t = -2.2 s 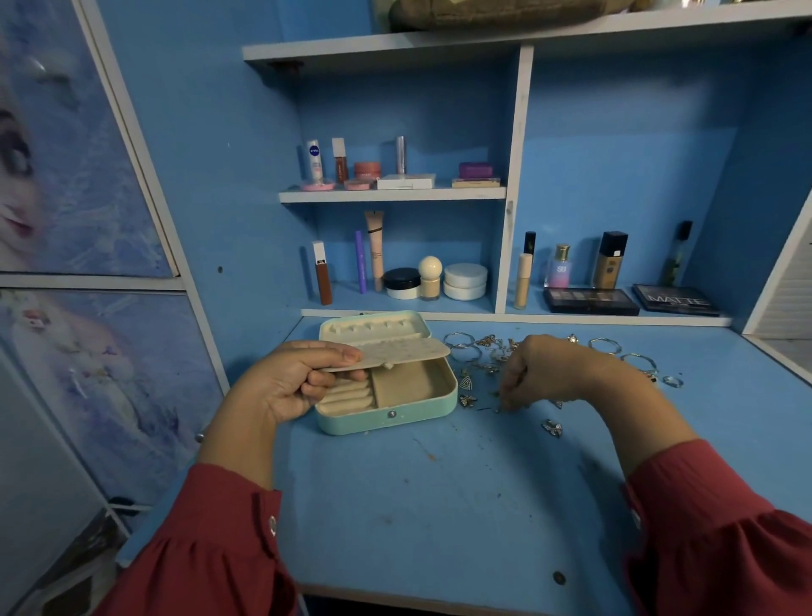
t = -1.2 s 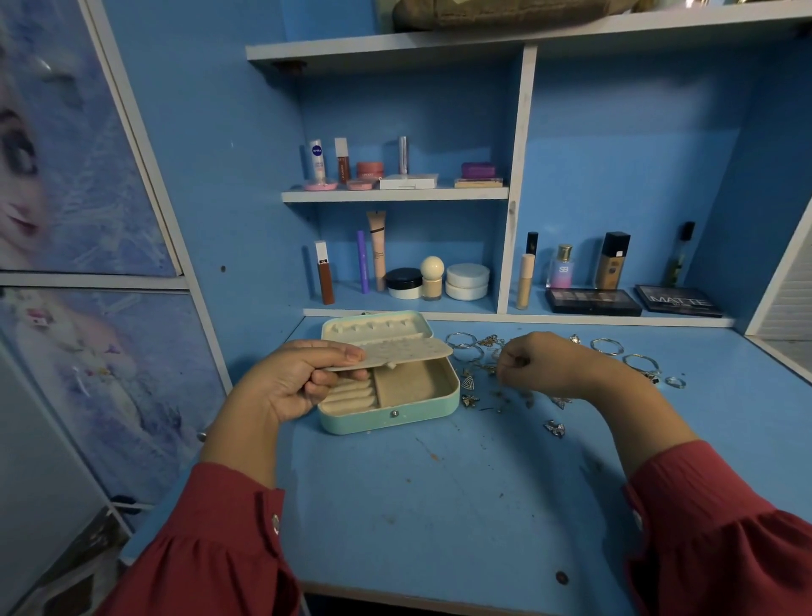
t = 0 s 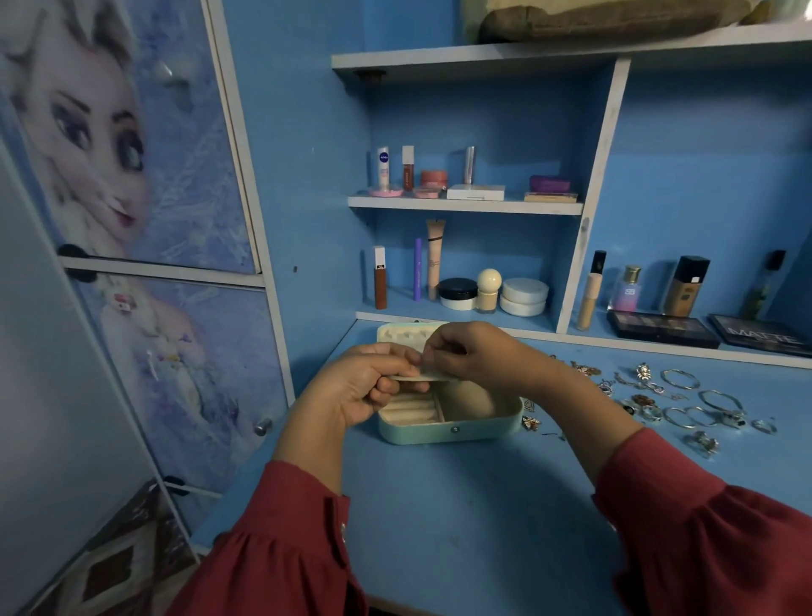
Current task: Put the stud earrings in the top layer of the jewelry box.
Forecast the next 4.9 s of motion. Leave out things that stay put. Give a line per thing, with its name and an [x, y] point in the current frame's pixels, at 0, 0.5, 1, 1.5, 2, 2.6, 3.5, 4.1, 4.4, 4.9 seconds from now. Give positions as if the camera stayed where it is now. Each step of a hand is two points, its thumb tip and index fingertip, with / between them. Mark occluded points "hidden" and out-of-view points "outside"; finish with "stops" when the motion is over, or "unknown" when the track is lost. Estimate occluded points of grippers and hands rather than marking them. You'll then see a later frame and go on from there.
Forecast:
cream perforated earring panel of the jewelry box: [431, 377] [432, 376] [440, 381] [444, 381] [444, 385] [445, 356] [437, 330] [434, 320] [435, 319] [427, 315]
silver flower-shaped stud earring: hidden hidden hidden hidden hidden hidden hidden hidden [452, 338] [415, 318]
left hand: [414, 376]/[415, 363] [413, 376]/[401, 356] [411, 377]/[401, 357] [407, 377]/[398, 361] [407, 381]/[398, 362] [412, 339]/[417, 344] [374, 304]/[395, 324] [387, 324]/[383, 319] [389, 320]/[387, 316] [388, 317]/[384, 315]
right hand: [422, 354]/[423, 361] [421, 354]/[425, 359] [415, 363]/[419, 370] [421, 363]/[423, 367] [424, 367]/[422, 373] [507, 352]/[496, 354] [631, 439]/[618, 427] [549, 351]/[534, 343] [455, 344]/[451, 338] [425, 319]/[440, 309]

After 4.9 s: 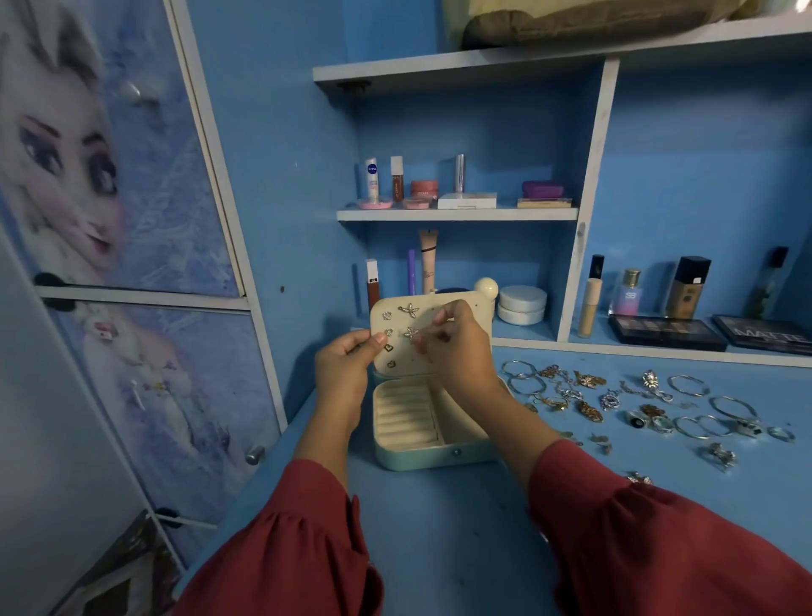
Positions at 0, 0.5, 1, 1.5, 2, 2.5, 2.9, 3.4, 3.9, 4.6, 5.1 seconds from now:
cream perforated earring panel of the jewelry box: [422, 330] [422, 330] [422, 331] [422, 333] [426, 334] [429, 342] [427, 373] [445, 382] stops
left hand: [382, 334]/[378, 332] [383, 336]/[380, 331] [382, 337]/[380, 331] [383, 335]/[381, 330] [383, 340]/[385, 342] [375, 356]/[385, 355] [388, 359]/[403, 367] [404, 387]/[409, 384] stops
right hand: [421, 335]/[435, 324] [417, 331]/[429, 321] [416, 334]/[428, 324] [420, 328]/[437, 319] [420, 328]/[425, 292] [425, 344]/[433, 325] [447, 372]/[442, 357] [569, 395]/[569, 402] [575, 455]/[570, 449] [572, 449]/[562, 444] [572, 439]/[584, 441]

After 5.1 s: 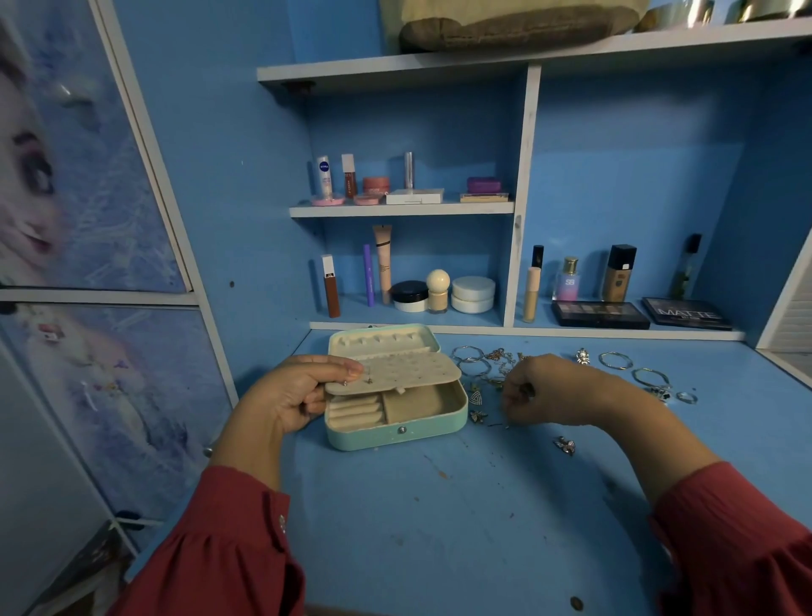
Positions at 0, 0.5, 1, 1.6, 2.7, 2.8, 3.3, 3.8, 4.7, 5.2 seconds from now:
cream perforated earring panel of the jewelry box: [393, 371] [395, 372] [374, 379] [371, 381] [372, 385] [371, 385] [371, 385] [393, 359] [383, 324] [383, 324]
left hand: [356, 380]/[360, 374] [357, 379]/[360, 374] [354, 383]/[359, 374] [354, 383]/[359, 373] [354, 384]/[359, 373] [353, 385]/[359, 373] [353, 384]/[359, 373] [352, 351]/[359, 357] [335, 331]/[336, 331] [340, 329]/[337, 327]
right hand: [509, 412]/[518, 413] [491, 362]/[494, 372] [381, 350]/[379, 354] [374, 351]/[368, 361] [373, 368]/[370, 374] [373, 369]/[370, 375] [374, 369]/[368, 373] [460, 339]/[448, 337] [483, 384]/[487, 389] [477, 389]/[491, 395]

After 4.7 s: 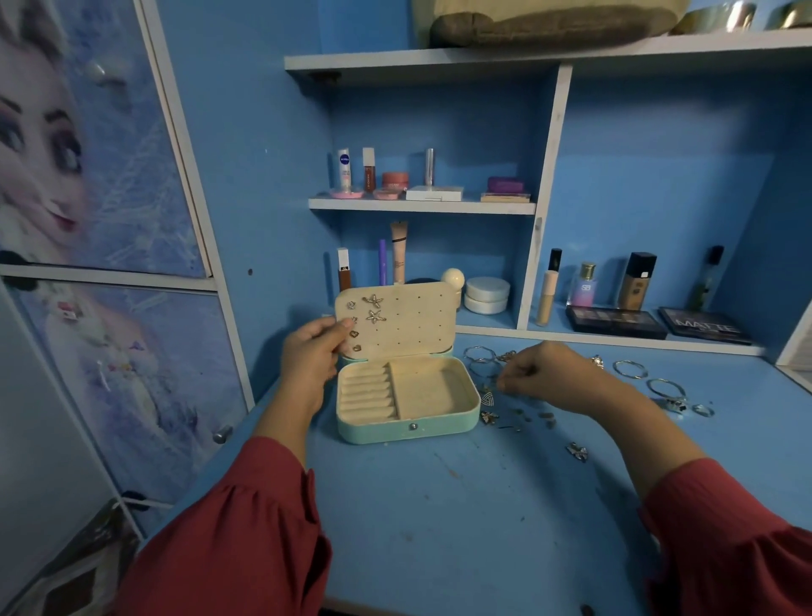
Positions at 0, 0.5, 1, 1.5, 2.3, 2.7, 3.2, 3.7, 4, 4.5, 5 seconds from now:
small stud earring: hidden hidden hidden hidden hidden hidden hidden [405, 343] [373, 335] stops
right hand: [496, 385]/[500, 390] [489, 390]/[503, 397] [487, 393]/[499, 398] [485, 388]/[490, 390] [497, 385]/[489, 386] [524, 396]/[527, 393] [536, 398]/[538, 401] [410, 346]/[407, 346] [379, 335]/[394, 320] [383, 332]/[398, 321] [382, 328]/[398, 320]

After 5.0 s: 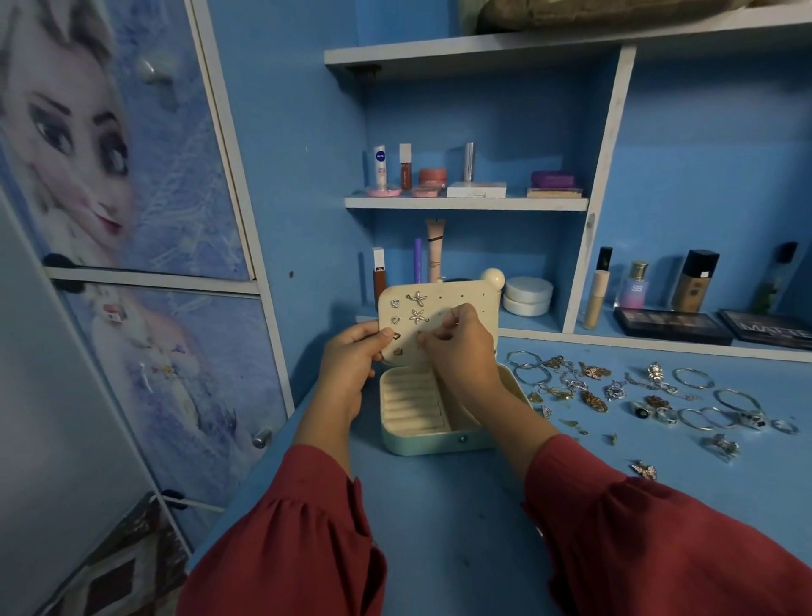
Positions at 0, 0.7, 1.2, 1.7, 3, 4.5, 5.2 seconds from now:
cream perforated earring panel of the jewelry box: [433, 319] [436, 319] [439, 326] [448, 345] [447, 366] stops
left hand: [389, 332]/[390, 324] [392, 333]/[396, 335] [389, 348]/[401, 341] [392, 347]/[414, 350] [398, 364]/[399, 356] stops
right hand: [423, 332]/[441, 324] [427, 330]/[447, 320] [464, 329]/[477, 321] [572, 358]/[567, 357] [577, 420]/[588, 424] [581, 401]/[584, 400] [562, 345]/[579, 330]

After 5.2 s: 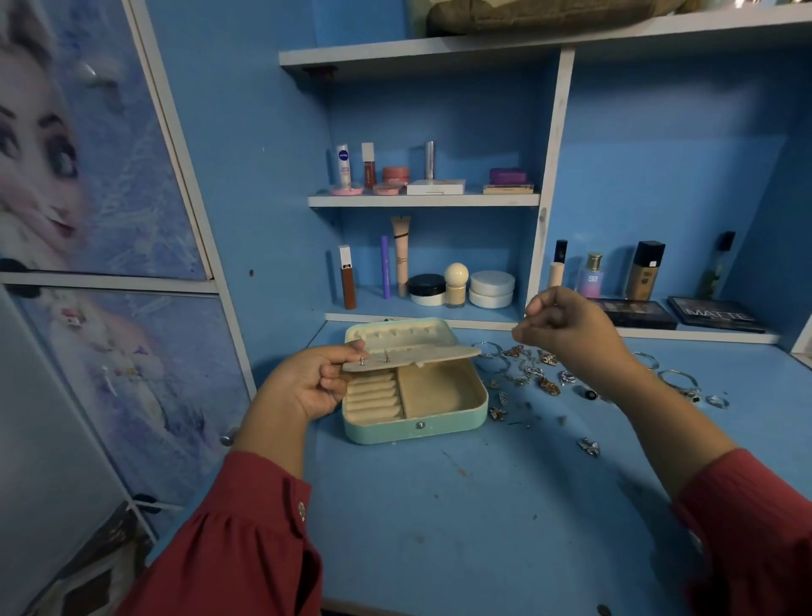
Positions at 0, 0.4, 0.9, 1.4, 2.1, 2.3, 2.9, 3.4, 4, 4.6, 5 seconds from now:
cream perforated earring panel of the jewelry box: [412, 357] [403, 356] [397, 360] [397, 360] [397, 359] [396, 361] [397, 363] [396, 365] [396, 366] [410, 344] [404, 322]
left hand: [363, 358]/[363, 349] [364, 360]/[364, 350] [364, 361]/[365, 349] [364, 362]/[366, 349] [365, 361]/[366, 349] [365, 361]/[366, 350] [365, 362]/[366, 351] [364, 362]/[366, 349] [364, 364]/[368, 352] [357, 325]/[372, 341] [336, 310]/[365, 325]
right hand: [513, 333]/[528, 318] [409, 339]/[408, 318] [389, 340]/[382, 327] [388, 340]/[376, 328] [387, 334]/[379, 336] [385, 338]/[389, 347] [386, 342]/[385, 351] [385, 345]/[386, 352] [388, 348]/[386, 354] [508, 358]/[506, 362] [522, 395]/[520, 394]

